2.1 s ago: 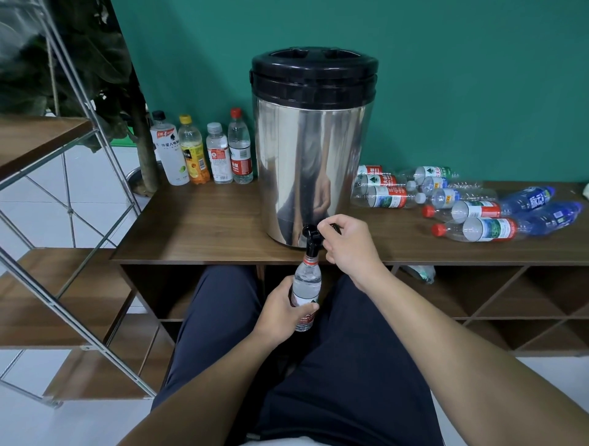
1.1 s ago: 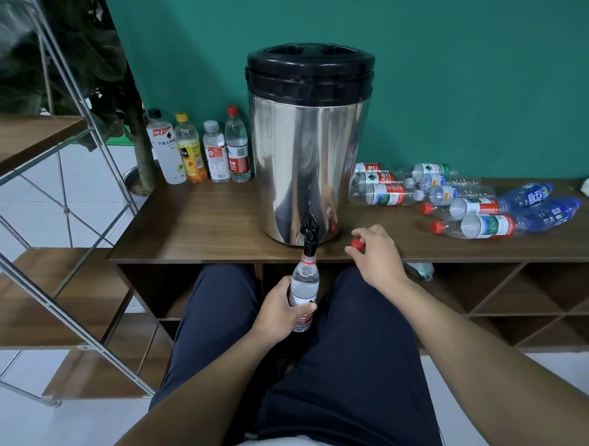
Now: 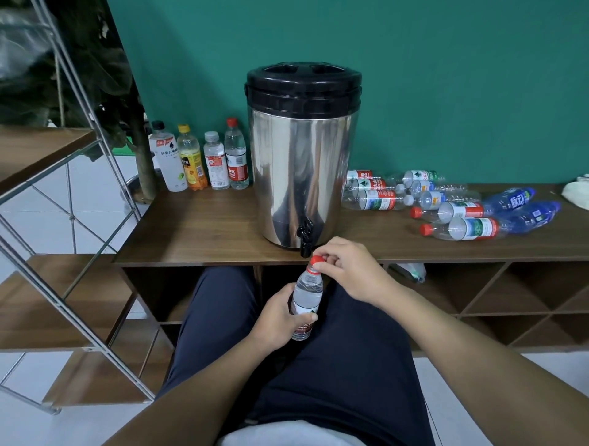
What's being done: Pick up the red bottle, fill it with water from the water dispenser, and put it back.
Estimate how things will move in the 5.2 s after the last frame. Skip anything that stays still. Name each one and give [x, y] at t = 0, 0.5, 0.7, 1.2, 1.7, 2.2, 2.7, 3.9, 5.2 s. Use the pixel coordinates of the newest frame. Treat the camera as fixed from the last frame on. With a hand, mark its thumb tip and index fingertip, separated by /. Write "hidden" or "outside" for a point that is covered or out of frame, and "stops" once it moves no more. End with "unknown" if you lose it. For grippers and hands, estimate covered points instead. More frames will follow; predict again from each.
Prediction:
clear bottle with red and white label: [306, 300] [291, 288] [276, 277] [219, 241] [180, 204] [174, 202] stops
clear bottle with red and blue picture label: [376, 200] [376, 200] [376, 200] [376, 200] [376, 200] [376, 200] [376, 200] [372, 197] [378, 231]
red bottle cap: [316, 263] [296, 249] [276, 231] [204, 193] [162, 157] stops
red bottle cap: hidden hidden hidden hidden hidden hidden hidden [340, 195] [388, 174]
left hand: [315, 318]/[310, 292] [298, 307]/[294, 276] [285, 293]/[279, 263] [230, 254]/[221, 232] [195, 207]/[179, 191] [184, 205]/[169, 190] [190, 203]/[186, 196] [366, 208]/[353, 211] [394, 221]/[382, 217]
right hand: [315, 266]/[314, 262] [297, 252]/[299, 251] [263, 234]/[300, 235] [207, 200]/[207, 196] [166, 187]/[185, 187] [170, 199]/[170, 194] [198, 204]/[204, 190] [376, 204]/[374, 179] [385, 195]/[384, 206]

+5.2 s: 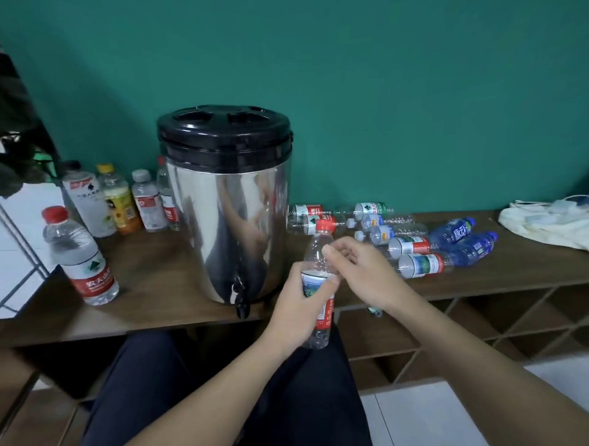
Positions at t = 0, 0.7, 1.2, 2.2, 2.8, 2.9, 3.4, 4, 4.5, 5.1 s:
clear bottle with red and blue picture label: [318, 288] [281, 335] [267, 356] [243, 359] [244, 357] stops
red bottle cap: [325, 226] [306, 265] [291, 297] hidden hidden hidden [290, 298] stops
black dispenser tap lever: [239, 286] [239, 286] [239, 286] [238, 282] [256, 291] [258, 288] [264, 288] stops
left hand: [335, 276]/[324, 270] [300, 351]/[294, 318] [280, 378]/[281, 340] [257, 377]/[247, 347] [258, 375]/[247, 346] [258, 375]/[247, 346] [250, 375]/[247, 339] [243, 377]/[244, 342] stops
right hand: [324, 248]/[325, 256] [293, 255]/[329, 277] [293, 304]/[279, 296] [242, 272]/[242, 289] [267, 284]/[252, 292] [264, 282]/[254, 295] [230, 366]/[240, 340] [226, 367]/[240, 337] [234, 366]/[237, 337] [238, 367]/[239, 334]

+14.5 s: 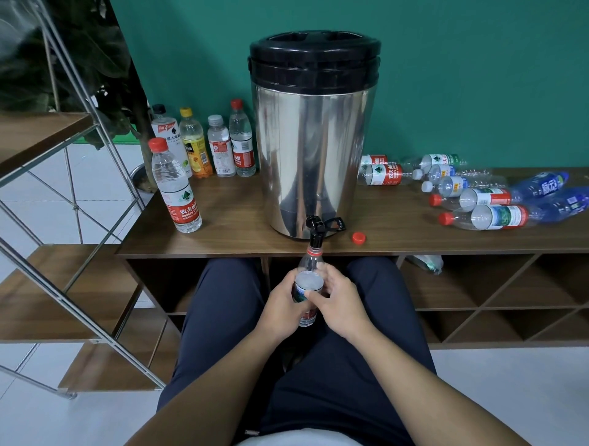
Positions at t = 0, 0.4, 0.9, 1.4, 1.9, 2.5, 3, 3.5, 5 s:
right hand: [307, 294]/[308, 265] [309, 295]/[309, 264] [309, 294]/[309, 265] [310, 295]/[309, 265] [309, 294]/[309, 266] [308, 292]/[309, 265] [309, 291]/[310, 263] [309, 285]/[313, 262] [330, 217]/[323, 221]

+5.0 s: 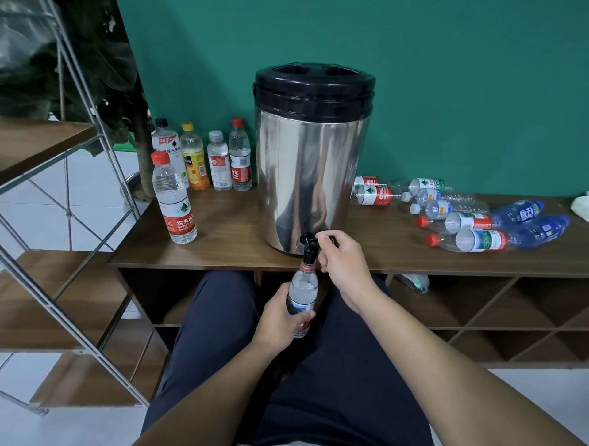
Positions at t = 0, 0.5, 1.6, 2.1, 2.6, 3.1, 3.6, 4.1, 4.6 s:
clear bottle with red and blue picture label: [302, 299] [301, 298] [301, 300] [301, 302] [305, 311] [288, 307] [238, 256] [213, 227] [209, 213]
red bottle cap: hidden hidden [349, 255] [335, 260] [319, 277] [294, 264] [236, 210] [205, 181] [204, 171]
black dispenser tap lever: [327, 239] [325, 234] [311, 236] stops
left hand: [313, 313]/[304, 288] [312, 313]/[303, 288] [311, 315]/[302, 293] [310, 320]/[303, 299] [313, 329]/[307, 301] [289, 324]/[293, 292] [252, 274]/[241, 240] [233, 235]/[214, 212] [188, 231]/[167, 223]
right hand: [323, 235]/[317, 238] [318, 233]/[313, 238] [345, 260]/[357, 244] [331, 263]/[336, 263] [321, 279]/[310, 269] [300, 261]/[289, 262] [225, 215]/[257, 211] [197, 222]/[208, 200] [199, 226]/[213, 208]

